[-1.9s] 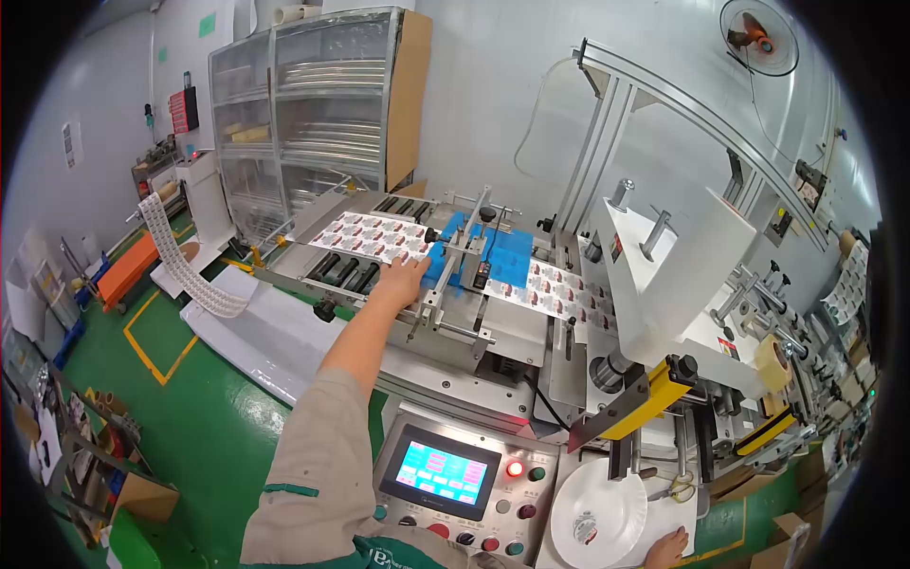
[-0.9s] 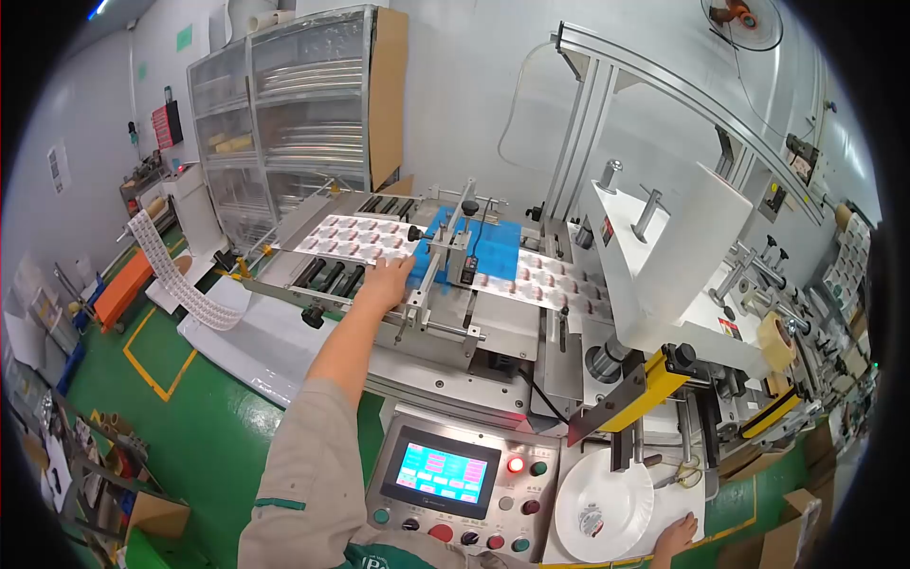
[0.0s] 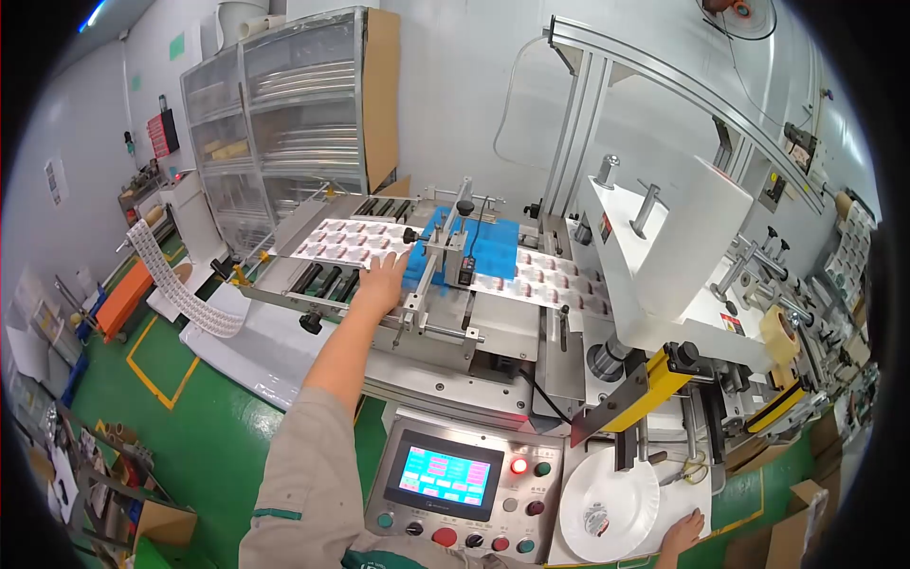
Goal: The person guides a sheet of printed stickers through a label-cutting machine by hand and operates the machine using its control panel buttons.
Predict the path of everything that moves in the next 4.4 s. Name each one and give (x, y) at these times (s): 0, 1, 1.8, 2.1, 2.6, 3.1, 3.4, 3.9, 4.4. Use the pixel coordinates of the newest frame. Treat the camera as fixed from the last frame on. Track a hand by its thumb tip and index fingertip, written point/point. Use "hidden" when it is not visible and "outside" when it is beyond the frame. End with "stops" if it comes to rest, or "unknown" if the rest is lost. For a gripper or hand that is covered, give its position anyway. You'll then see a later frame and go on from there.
left hand: (393, 284)/(404, 258) (371, 222)/(368, 201) outside outside unknown

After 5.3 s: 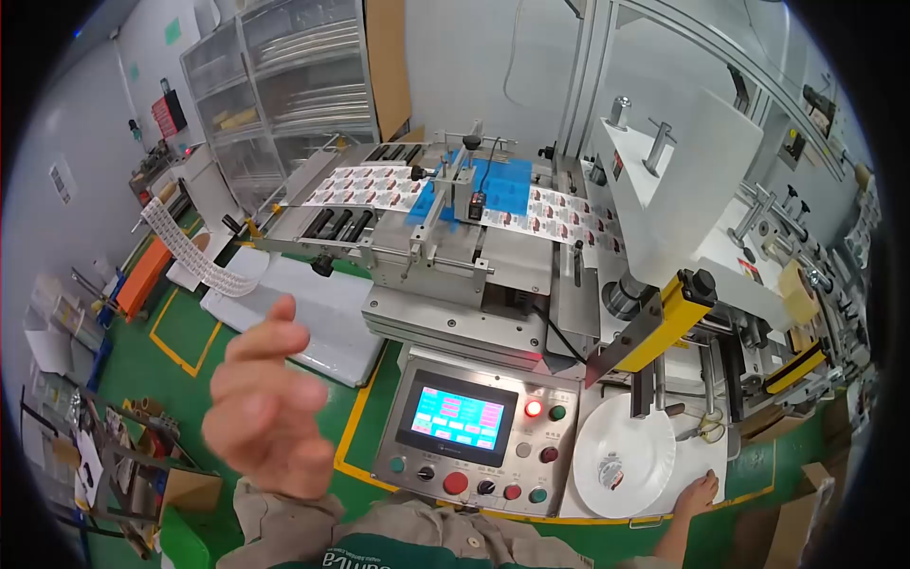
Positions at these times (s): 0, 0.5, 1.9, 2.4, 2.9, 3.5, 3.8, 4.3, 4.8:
left hand: (332, 461)/(251, 397) (329, 313)/(329, 280) (140, 493)/(101, 425) (140, 500)/(100, 439) (376, 197)/(377, 185) (398, 215)/(402, 205) (395, 211)/(398, 204) (397, 216)/(399, 212) (398, 218)/(399, 217)

